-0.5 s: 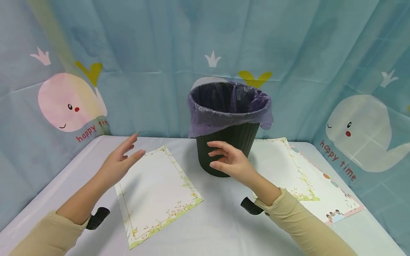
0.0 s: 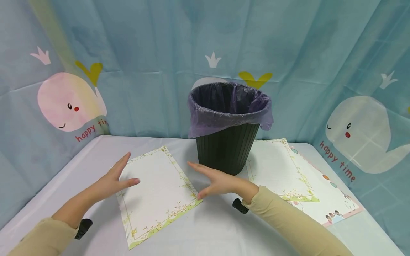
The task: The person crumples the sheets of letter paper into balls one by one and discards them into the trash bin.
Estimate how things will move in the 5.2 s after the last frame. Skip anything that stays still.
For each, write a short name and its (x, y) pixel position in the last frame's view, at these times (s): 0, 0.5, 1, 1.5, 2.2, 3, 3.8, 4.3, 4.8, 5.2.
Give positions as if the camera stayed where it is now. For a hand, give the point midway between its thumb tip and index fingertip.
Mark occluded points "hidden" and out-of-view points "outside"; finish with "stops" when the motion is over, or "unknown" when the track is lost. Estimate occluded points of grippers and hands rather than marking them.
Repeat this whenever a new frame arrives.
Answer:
green-bordered floral letter paper: (157, 193) (157, 193) (156, 193) (157, 190) (166, 200) (171, 162) (184, 154) (192, 160) (197, 156) (207, 151)
left hand: (128, 167) (126, 179) (128, 182) (135, 180) (149, 184) (156, 160) (172, 155) (178, 157) (187, 152) (193, 145)
right hand: (187, 181) (180, 191) (177, 197) (174, 192) (168, 179) (185, 158) (179, 166) (189, 155) (190, 150) (205, 137)

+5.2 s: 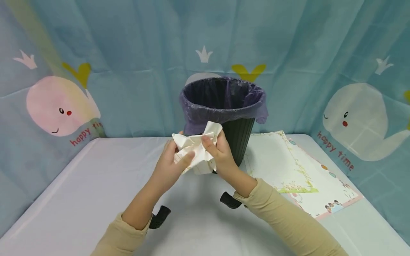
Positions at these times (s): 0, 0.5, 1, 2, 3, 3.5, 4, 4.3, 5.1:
green-bordered floral letter paper: (197, 149) (203, 149) (211, 152) (204, 141) (208, 149) (209, 142) (212, 156) (214, 159) (210, 154)
left hand: (187, 143) (193, 153) (200, 156) (190, 143) (196, 151) (197, 141) (202, 152) (206, 157) (203, 148)
right hand: (199, 135) (202, 136) (211, 156) (205, 141) (205, 148) (212, 139) (214, 157) (213, 164) (209, 156)

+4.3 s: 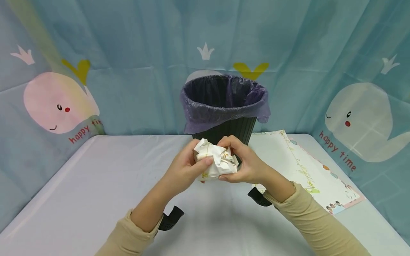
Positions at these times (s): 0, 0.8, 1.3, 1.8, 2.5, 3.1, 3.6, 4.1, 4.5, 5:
green-bordered floral letter paper: (215, 159) (211, 154) (212, 159) (217, 155) (215, 154) (216, 144) (211, 145) (212, 146) (214, 150) (214, 152)
left hand: (207, 157) (204, 148) (198, 146) (209, 154) (206, 147) (208, 144) (200, 145) (201, 145) (206, 154) (205, 156)
right hand: (214, 165) (210, 156) (213, 158) (214, 163) (210, 155) (213, 139) (211, 150) (210, 149) (212, 153) (212, 157)

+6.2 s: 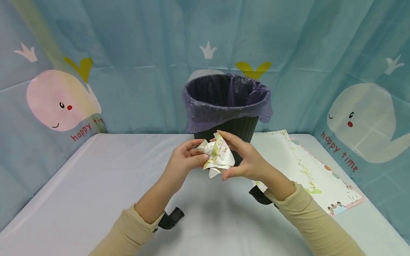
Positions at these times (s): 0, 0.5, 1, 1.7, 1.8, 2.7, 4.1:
green-bordered floral letter paper: (217, 154) (218, 147) (214, 150) (220, 151) (220, 152) (219, 150) (240, 135)
left hand: (203, 150) (208, 151) (204, 157) (209, 160) (209, 161) (209, 154) (186, 89)
right hand: (217, 152) (219, 147) (215, 147) (219, 155) (219, 155) (221, 154) (247, 137)

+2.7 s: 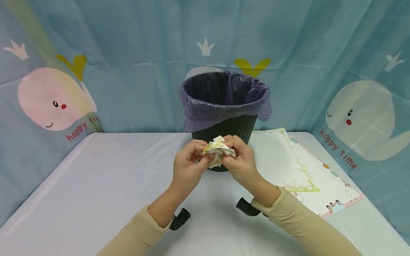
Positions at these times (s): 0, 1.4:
green-bordered floral letter paper: (218, 150) (239, 134)
left hand: (207, 153) (184, 88)
right hand: (219, 153) (246, 136)

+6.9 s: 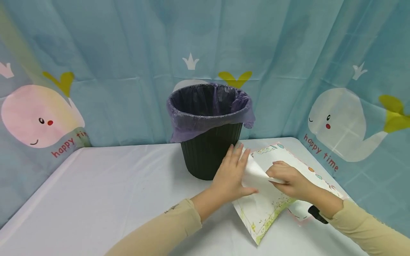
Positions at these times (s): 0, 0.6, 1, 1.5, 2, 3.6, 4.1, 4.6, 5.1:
green-bordered floral letter paper: (261, 192) (229, 183) (212, 190) (206, 187) (208, 170) (189, 179) (189, 176) (192, 166) (189, 169)
left hand: (249, 170) (217, 175) (207, 171) (198, 165) (198, 154) unknown
right hand: (267, 181) (228, 169) (212, 180) (200, 178) (207, 171) (188, 190) (183, 180) (190, 163) (188, 173)

